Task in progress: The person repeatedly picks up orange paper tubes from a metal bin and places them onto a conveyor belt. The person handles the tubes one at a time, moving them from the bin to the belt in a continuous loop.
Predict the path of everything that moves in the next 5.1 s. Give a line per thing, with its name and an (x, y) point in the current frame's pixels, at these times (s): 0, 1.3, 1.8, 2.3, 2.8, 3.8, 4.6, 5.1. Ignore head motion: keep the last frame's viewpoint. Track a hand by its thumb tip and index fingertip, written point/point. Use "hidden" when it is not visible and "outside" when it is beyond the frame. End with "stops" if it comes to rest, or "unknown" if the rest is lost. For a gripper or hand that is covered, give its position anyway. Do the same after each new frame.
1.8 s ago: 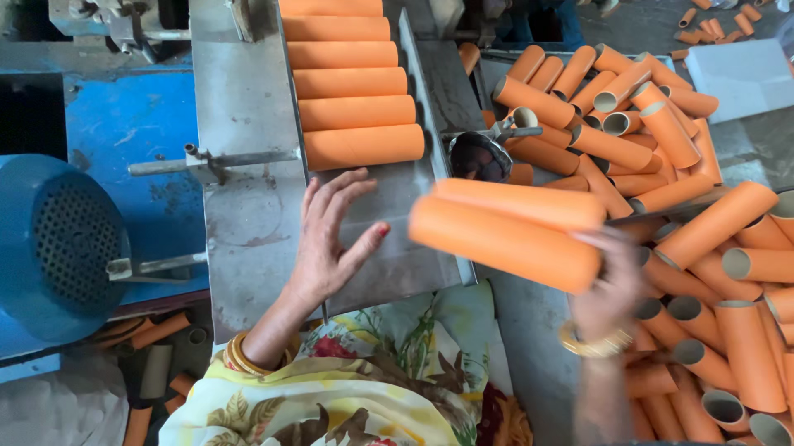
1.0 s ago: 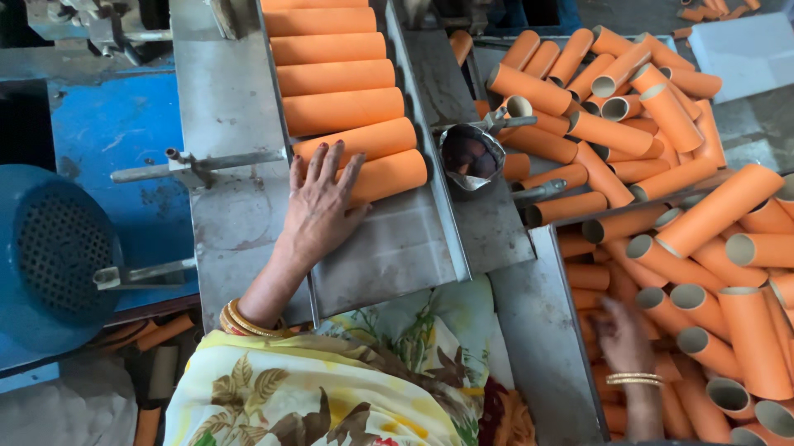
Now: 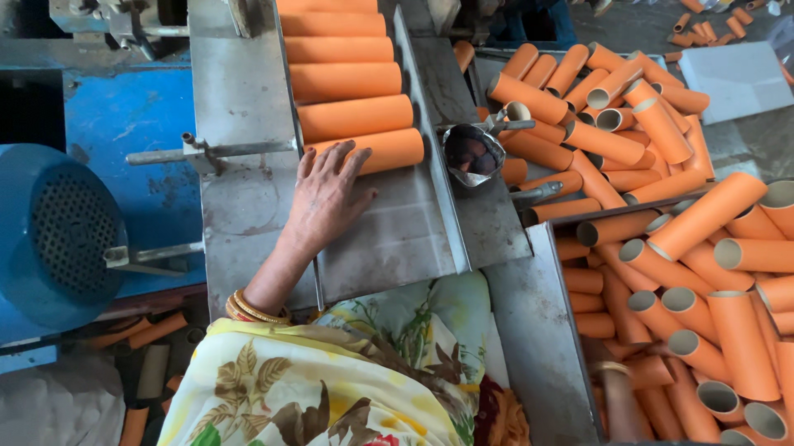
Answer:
pair of orange paper tubes: (360, 134) (352, 144) (344, 121) (327, 120) (319, 103) (323, 45) stops
orange paper tube: hidden hidden hidden hidden hidden (672, 339) (370, 127) (364, 131)
left hand: (370, 196)/(364, 151) (364, 194)/(377, 146) (372, 190)/(375, 144) (373, 192)/(374, 148) (365, 193)/(362, 153) (504, 357)/(559, 348) (333, 163)/(328, 121) (331, 163)/(322, 121)
right hand: (633, 348)/(632, 329) (614, 361)/(622, 348) (614, 370)/(626, 357) (531, 374)/(540, 363) (528, 378)/(538, 366) (606, 384)/(659, 330) (558, 308)/(600, 296) (543, 268)/(562, 261)

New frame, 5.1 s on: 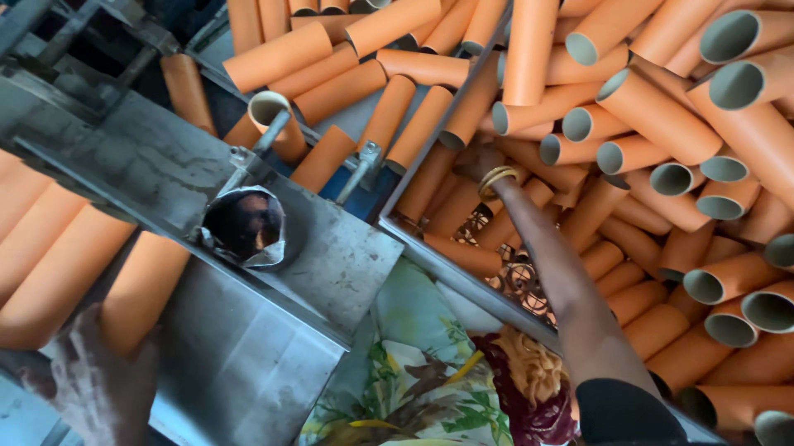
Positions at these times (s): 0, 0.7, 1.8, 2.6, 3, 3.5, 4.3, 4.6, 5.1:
orange paper tube: (143, 291) (113, 287) outside outside outside hidden hidden hidden hidden
bunch of three orange paper tubes: hidden (466, 197) (132, 391) (72, 362) (43, 327) (108, 294) (140, 284) (140, 284) hidden
orange paper tube: hidden hidden hidden hidden hidden hidden (542, 180) (424, 372) (148, 310)
left hand: (158, 336)/(100, 327) (145, 329)/(89, 318) (153, 395)/(95, 351) (213, 351)/(145, 305) (159, 330)/(105, 297) (150, 345)/(97, 330) (183, 339)/(133, 316) (364, 394)/(341, 325) (216, 351)/(153, 305)
right hand: (451, 171)/(462, 145) (471, 202)/(469, 190) (193, 302)/(171, 265) (185, 313)/(151, 284) (427, 210)/(427, 185) (548, 244)/(549, 214) (546, 209)/(554, 201) (494, 376)/(496, 368) (603, 224)/(615, 186)

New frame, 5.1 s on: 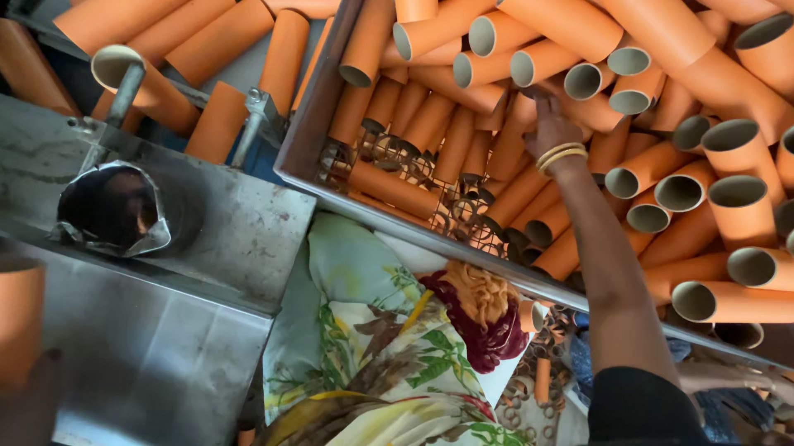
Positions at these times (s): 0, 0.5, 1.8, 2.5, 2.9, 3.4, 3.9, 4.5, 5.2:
orange paper tube: (17, 316) (35, 274) hidden hidden hidden hidden hidden hidden hidden
orange paper tube: (511, 136) (489, 131) (34, 289) outside stops
orange paper tube: hidden hidden (535, 205) (259, 292) outside (8, 297) outside outside outside
pair of orange paper tubes: hidden hidden hidden hidden hidden (409, 136) (463, 113) (196, 284) (56, 301)
right hand: (525, 138)/(530, 97) (505, 145)/(512, 136) (551, 184)/(545, 171) (398, 175)/(379, 150) (439, 167)/(424, 104) (410, 181)/(407, 143) (508, 123)/(488, 108) (211, 297)/(179, 306) (362, 136)/(353, 120)

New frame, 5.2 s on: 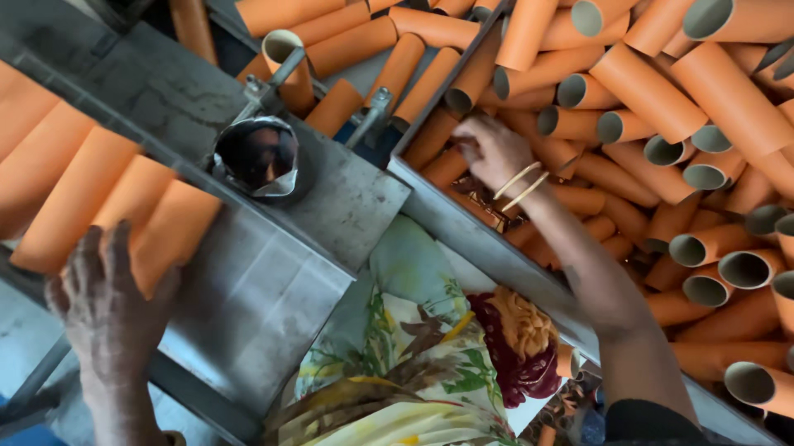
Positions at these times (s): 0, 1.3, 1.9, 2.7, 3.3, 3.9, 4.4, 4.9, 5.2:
pair of orange paper tubes: (151, 223) (76, 188) outside stops
pair of orange paper tubes: (444, 151) (490, 139) (173, 296) (119, 221) (77, 203) (58, 208) outside stops
bunch of three orange paper tubes: hidden hidden hidden (511, 166) (515, 163) (532, 151) (433, 183) (209, 316) (236, 281)
left hand: (185, 269)/(121, 230) (129, 257)/(60, 237) (225, 334)/(131, 269) (151, 269)/(90, 246) (146, 274)/(89, 254) (143, 266)/(91, 248) (115, 277)/(62, 259) (148, 304)/(101, 270) (171, 295)/(123, 264)
right hand: (461, 149)/(458, 133) (539, 146)/(543, 137) (249, 239)/(242, 227) (506, 162)/(507, 128) (498, 182)/(505, 141) (524, 178)/(542, 160) (515, 216)/(533, 204) (236, 286)/(223, 256) (269, 260)/(263, 233)

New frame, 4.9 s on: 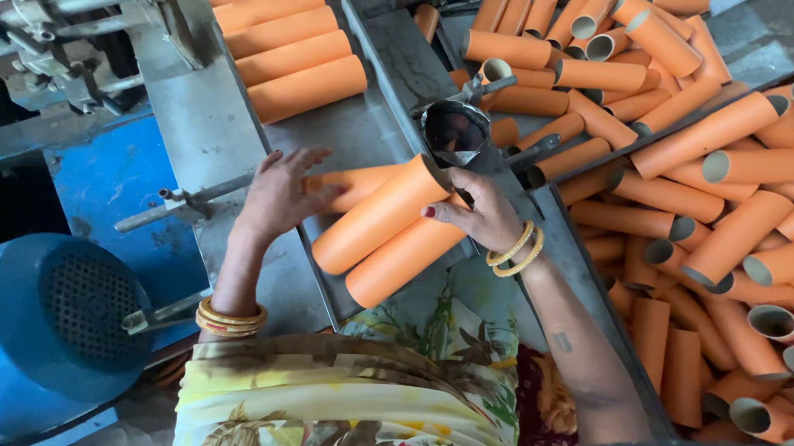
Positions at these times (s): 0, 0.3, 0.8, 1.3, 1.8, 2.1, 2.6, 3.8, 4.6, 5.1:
bunch of three orange paper tubes: (385, 223) (406, 214) (377, 202) (359, 164) (339, 127) (329, 117) (314, 77) stops
orange paper tube: hidden hidden hidden hidden (708, 266) (683, 279) (723, 247) (353, 148) (332, 115) (332, 106)
bunch of three orange paper tubes: hidden hidden hidden hidden hidden hidden hidden (667, 212) (688, 223) (706, 187)
left hand: (339, 192)/(324, 152) (331, 201)/(320, 159) (367, 196)/(343, 152) (372, 232)/(356, 160) (334, 192)/(325, 142) (325, 191)/(312, 149) (400, 225)/(408, 172) (310, 180)/(309, 143) (330, 166)/(318, 133) (340, 146)/(323, 113)
right hand: (426, 213)/(424, 189) (456, 210)/(460, 191) (418, 184)/(428, 157) (434, 167)/(444, 140) (622, 264)/(644, 244) (637, 288)/(691, 271) (695, 284)/(744, 260) (646, 231)/(663, 231) (686, 249)/(703, 241) (734, 243)/(757, 234)

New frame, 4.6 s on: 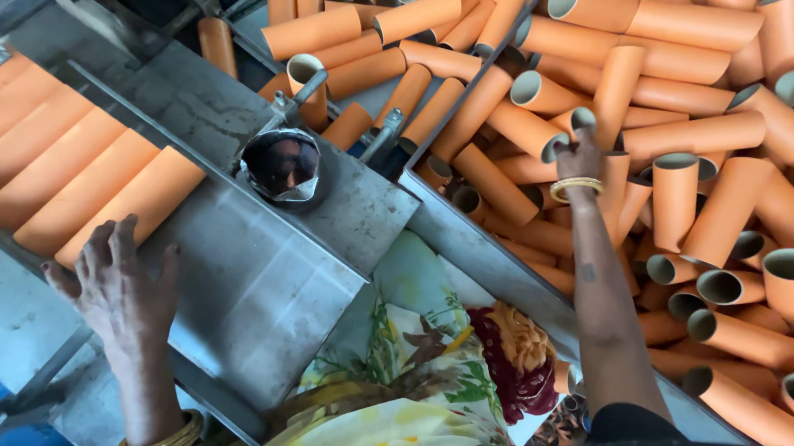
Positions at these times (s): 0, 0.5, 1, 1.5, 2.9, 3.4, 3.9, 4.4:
orange paper tube: (134, 208) (110, 212) (62, 193) (62, 193) hidden hidden hidden hidden
bunch of three orange paper tubes: (546, 124) (506, 128) (183, 291) (102, 262) (187, 220) (196, 196) stops
orange paper tube: hidden hidden hidden hidden (588, 276) (590, 257) (387, 297) (203, 210)
left hand: (174, 256)/(133, 233) (154, 244)/(106, 223) (113, 295)/(90, 268) (172, 288)/(112, 253) (210, 280)/(172, 248) (318, 298)/(298, 241) (404, 345)/(389, 260) (197, 252)/(165, 207)
right hand: (562, 139)/(572, 124) (571, 151)/(585, 133) (282, 212)/(264, 191) (267, 199)/(245, 171) (600, 282)/(587, 245) (586, 278)/(588, 222) (420, 330)/(406, 267) (560, 210)/(583, 177)

